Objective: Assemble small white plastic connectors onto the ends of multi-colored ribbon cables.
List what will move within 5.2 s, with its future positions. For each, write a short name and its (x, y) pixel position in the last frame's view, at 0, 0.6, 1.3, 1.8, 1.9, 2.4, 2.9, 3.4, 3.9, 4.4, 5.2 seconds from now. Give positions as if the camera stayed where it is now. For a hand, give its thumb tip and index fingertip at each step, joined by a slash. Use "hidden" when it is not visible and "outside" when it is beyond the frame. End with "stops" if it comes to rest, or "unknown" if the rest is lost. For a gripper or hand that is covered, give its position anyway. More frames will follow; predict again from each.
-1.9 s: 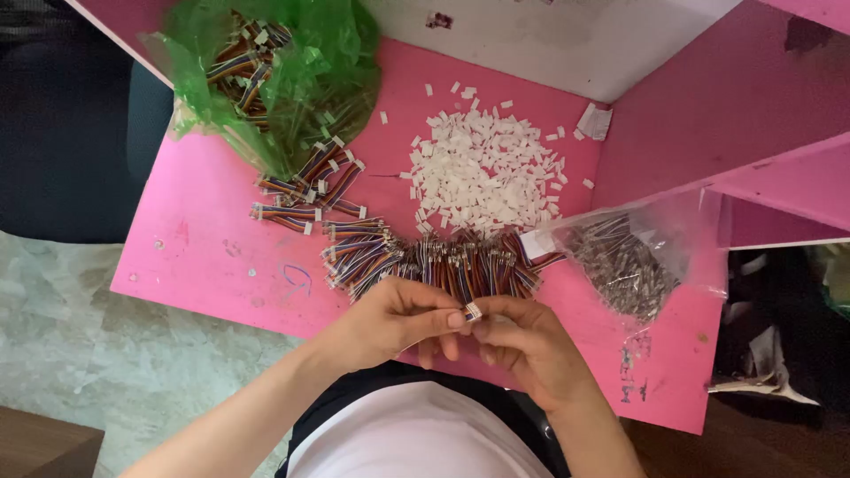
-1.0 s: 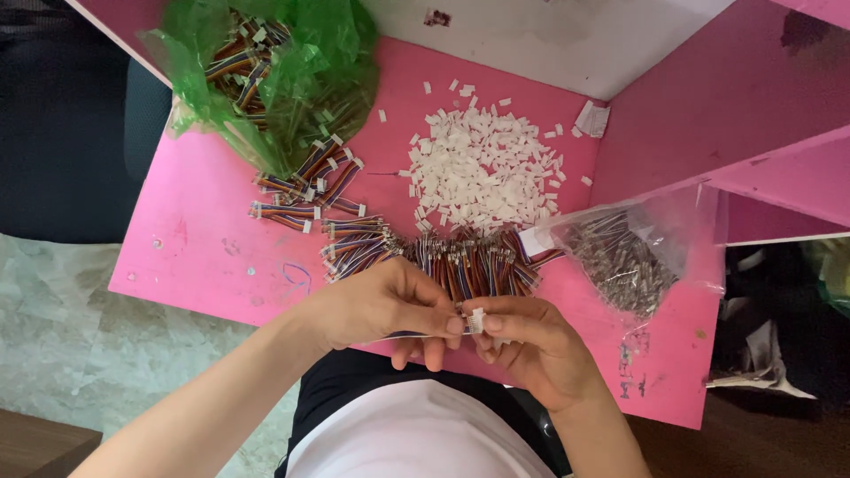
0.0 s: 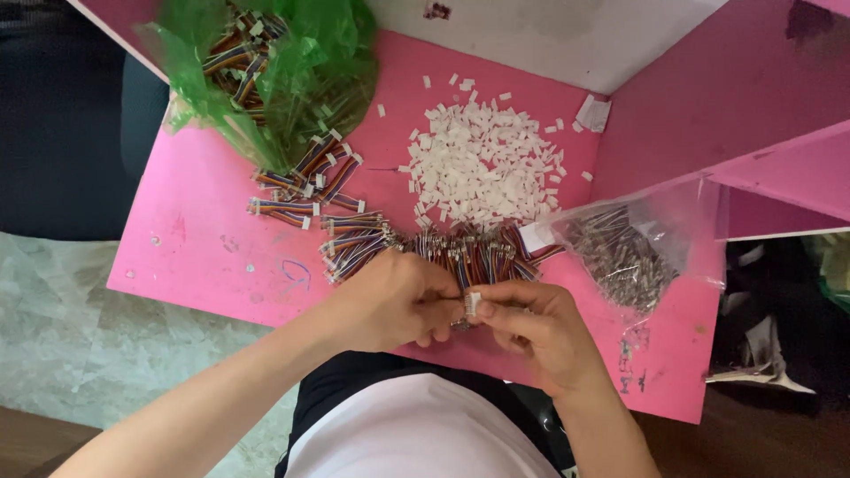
multi-colored ribbon cable: (445, 307) (450, 297) (446, 287) hidden hidden hidden hidden hidden hidden hidden hidden
small white plastic connector: (474, 304) (473, 293) (465, 286) hidden hidden hidden hidden hidden hidden hidden hidden
multi-colored ribbon cable: hidden hidden hidden hidden hidden (451, 281) (476, 265) (453, 335) (443, 320) stops
left hand: (455, 309)/(448, 319) (456, 301)/(451, 314) (451, 299)/(443, 302) (399, 223)/(396, 204) (416, 259)/(412, 253) (440, 296)/(439, 312) (474, 296)/(487, 293) (479, 308)/(491, 320) (471, 290)/(482, 299) (466, 297)/(476, 306) (461, 296)/(473, 306)
right hand: (487, 309)/(474, 297) (482, 303)/(476, 288) (466, 299)/(462, 283) (442, 311)/(472, 295) (425, 320)/(456, 295) (472, 299)/(467, 308) (472, 314)/(467, 328) (494, 287)/(480, 281) (498, 280)/(481, 284) (494, 285)/(481, 295) (499, 284)/(485, 299)

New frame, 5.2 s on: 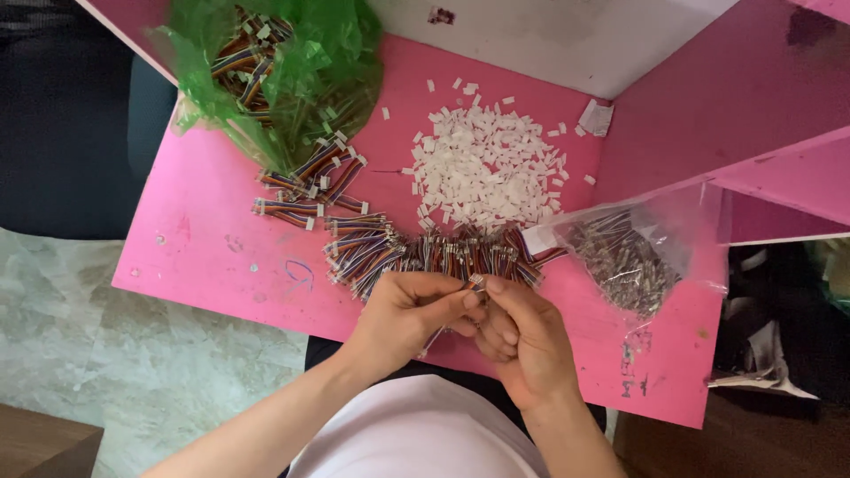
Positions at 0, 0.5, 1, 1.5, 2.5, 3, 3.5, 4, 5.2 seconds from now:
multi-colored ribbon cable: (445, 323) (444, 326) (440, 326) (443, 332) (440, 328) (428, 336) (417, 340) (420, 347) (404, 325)
small white plastic connector: hidden hidden hidden hidden hidden hidden (497, 298) (466, 319) (463, 316)
left hand: (465, 296)/(476, 306) (462, 303)/(475, 311) (462, 305)/(473, 309) (466, 312)/(477, 316) (460, 304)/(471, 309) (457, 311)/(468, 316) (448, 326)/(459, 332) (451, 333)/(460, 342) (438, 325)/(443, 333)
right hand: (502, 284)/(488, 299) (504, 280)/(490, 308) (498, 283)/(503, 316) (497, 288)/(486, 312) (492, 288)/(478, 293) (483, 295)/(470, 294) (485, 313)/(466, 291) (484, 319)/(459, 306) (481, 318)/(463, 303)

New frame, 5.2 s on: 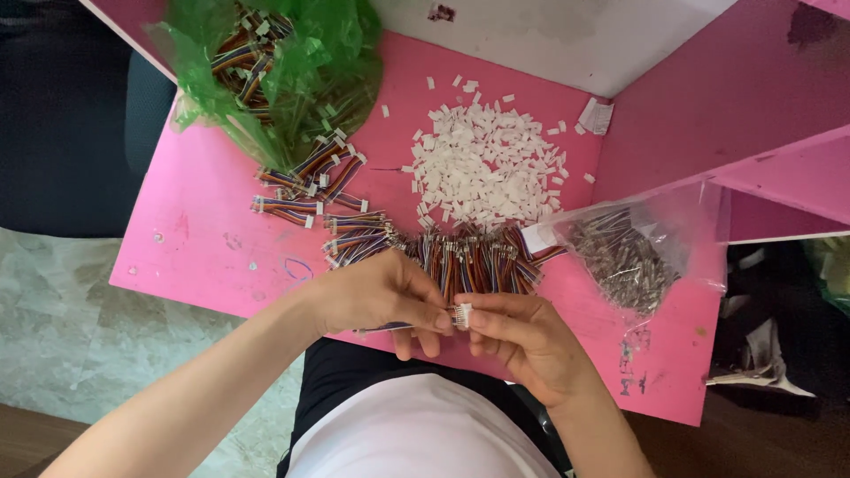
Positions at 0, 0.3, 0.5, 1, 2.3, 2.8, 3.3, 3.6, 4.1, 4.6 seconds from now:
multi-colored ribbon cable: (405, 324) (412, 324) (432, 322) (443, 303) hidden hidden hidden hidden hidden hidden
multi-colored ribbon cable: hidden hidden hidden hidden hidden (452, 276) (447, 279) (438, 310) (443, 329) (444, 323)
left hand: (440, 324)/(445, 332) (446, 321)/(445, 329) (447, 325)/(443, 332) (439, 309)/(436, 324) (424, 285)/(429, 259) (452, 296)/(451, 276) (450, 285)/(461, 290) (454, 279)/(468, 290) (469, 306)/(478, 317) (469, 305)/(467, 317)
right hand: (483, 317)/(464, 302) (474, 321)/(463, 308) (475, 323)/(464, 312) (472, 308)/(466, 295) (504, 269)/(493, 265) (466, 296)/(455, 299) (447, 328)/(446, 325) (491, 303)/(464, 289) (485, 278)/(475, 283) (485, 277)/(476, 294)

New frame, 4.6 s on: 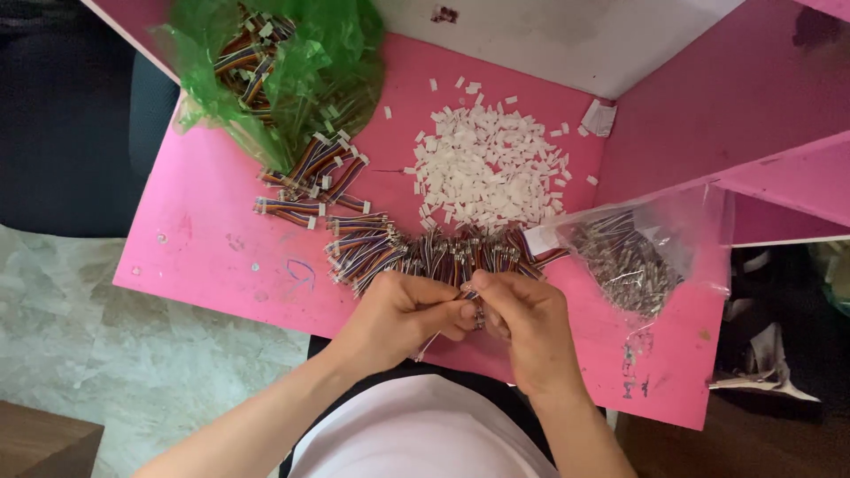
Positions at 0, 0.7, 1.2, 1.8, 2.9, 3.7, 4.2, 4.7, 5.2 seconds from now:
multi-colored ribbon cable: (442, 325) (425, 327) (415, 343) (408, 336) (407, 331) (441, 309) (441, 314) (435, 307) hidden
small white plastic connector: hidden hidden (462, 304) (466, 324) (462, 325) (460, 308) (459, 312) (451, 308) hidden
left hand: (468, 308)/(466, 319) (451, 299)/(459, 312) (447, 326)/(455, 339) (442, 332)/(442, 348) (439, 328)/(440, 341) (442, 322)/(440, 331) (434, 326)/(430, 335) (431, 326)/(431, 329) (414, 269)/(414, 256)
right hand: (484, 280)/(474, 296) (484, 284)/(464, 285) (476, 317)/(462, 296) (484, 323)/(465, 313) (477, 325)/(464, 315) (462, 316)/(460, 309) (464, 319)/(459, 309) (457, 317)/(452, 307) (462, 307)/(484, 311)

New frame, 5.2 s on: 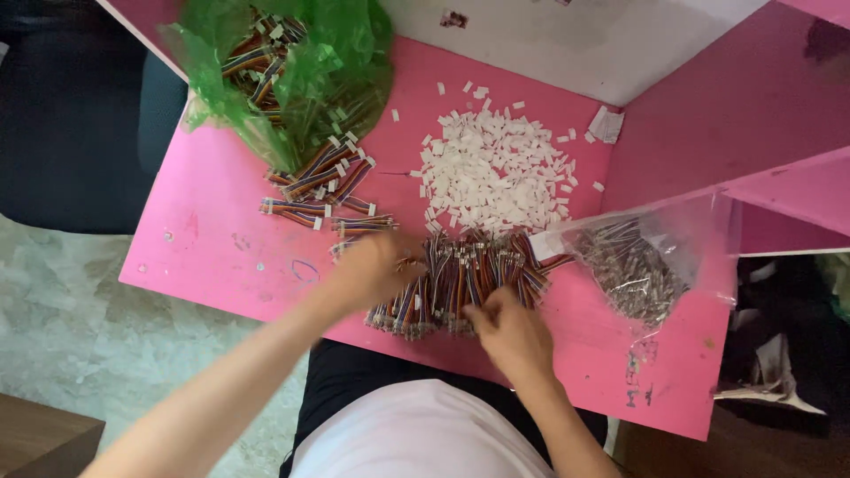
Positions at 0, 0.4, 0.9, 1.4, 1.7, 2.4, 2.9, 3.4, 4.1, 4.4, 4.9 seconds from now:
multi-colored ribbon cable: hidden (492, 286) (477, 266) (473, 326) (455, 324) (442, 329) (446, 344) (423, 344) (422, 334) (419, 337) (456, 332)
small white plastic connector: hidden hidden hidden hidden hidden hidden (489, 315) (486, 326) stops
left hand: (420, 270)/(420, 257) (455, 308)/(448, 310) (480, 300)/(488, 302) (488, 306)/(500, 317) (482, 300)/(494, 308) (463, 309)/(476, 309) (468, 326)/(485, 324) (459, 337)/(462, 348) (454, 332)/(452, 342) (454, 340)/(449, 350) (462, 342)/(460, 347)
right hand: (467, 309)/(490, 314) (502, 306)/(504, 333) (486, 316)/(477, 327) (521, 283)/(493, 287) (510, 280)/(492, 280) (494, 298)/(475, 292) (492, 321)/(456, 307) (506, 326)/(486, 312) (500, 327)/(486, 313) (495, 333)/(482, 319) (498, 332)/(486, 320)

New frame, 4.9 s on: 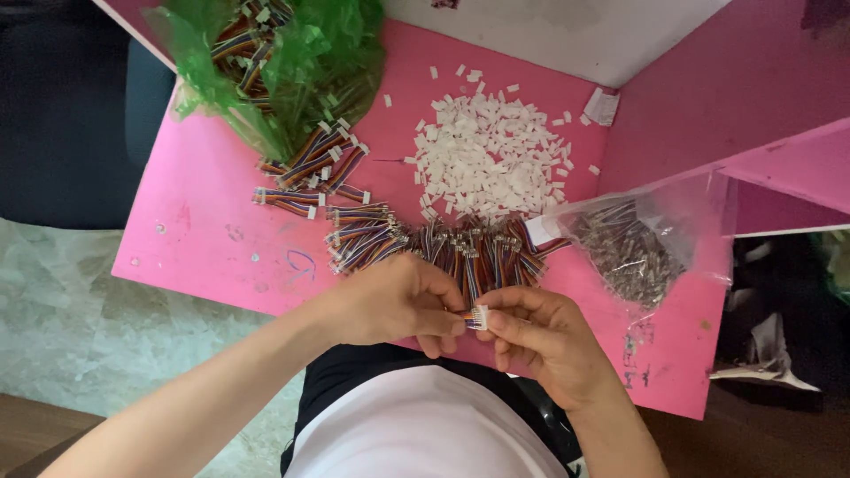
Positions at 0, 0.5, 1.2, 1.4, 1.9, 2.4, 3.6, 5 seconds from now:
multi-colored ribbon cable: (454, 319) (454, 320) (451, 303) (451, 302) (451, 298) (448, 297) hidden hidden
small white plastic connector: (482, 317) (478, 320) (474, 302) (474, 299) (469, 302) (465, 301) hidden hidden
multi-colored ribbon cable: hidden hidden hidden hidden hidden hidden (482, 272) (469, 319)
small white plastic connector: hidden hidden (514, 312) (512, 307) (507, 309) (501, 313) hidden (482, 301)
left hand: (461, 328)/(458, 333) (457, 332)/(453, 339) (451, 321)/(451, 329) (450, 298)/(450, 314) (441, 305)/(437, 315) (442, 306)/(441, 310) (474, 283)/(491, 282) (469, 321)/(478, 333)
right hand: (497, 318)/(485, 307) (490, 322)/(482, 312) (478, 306)/(475, 297) (481, 304)/(476, 295) (470, 309)/(468, 297) (468, 305)/(463, 298) (499, 297)/(488, 311) (500, 294)/(488, 273)

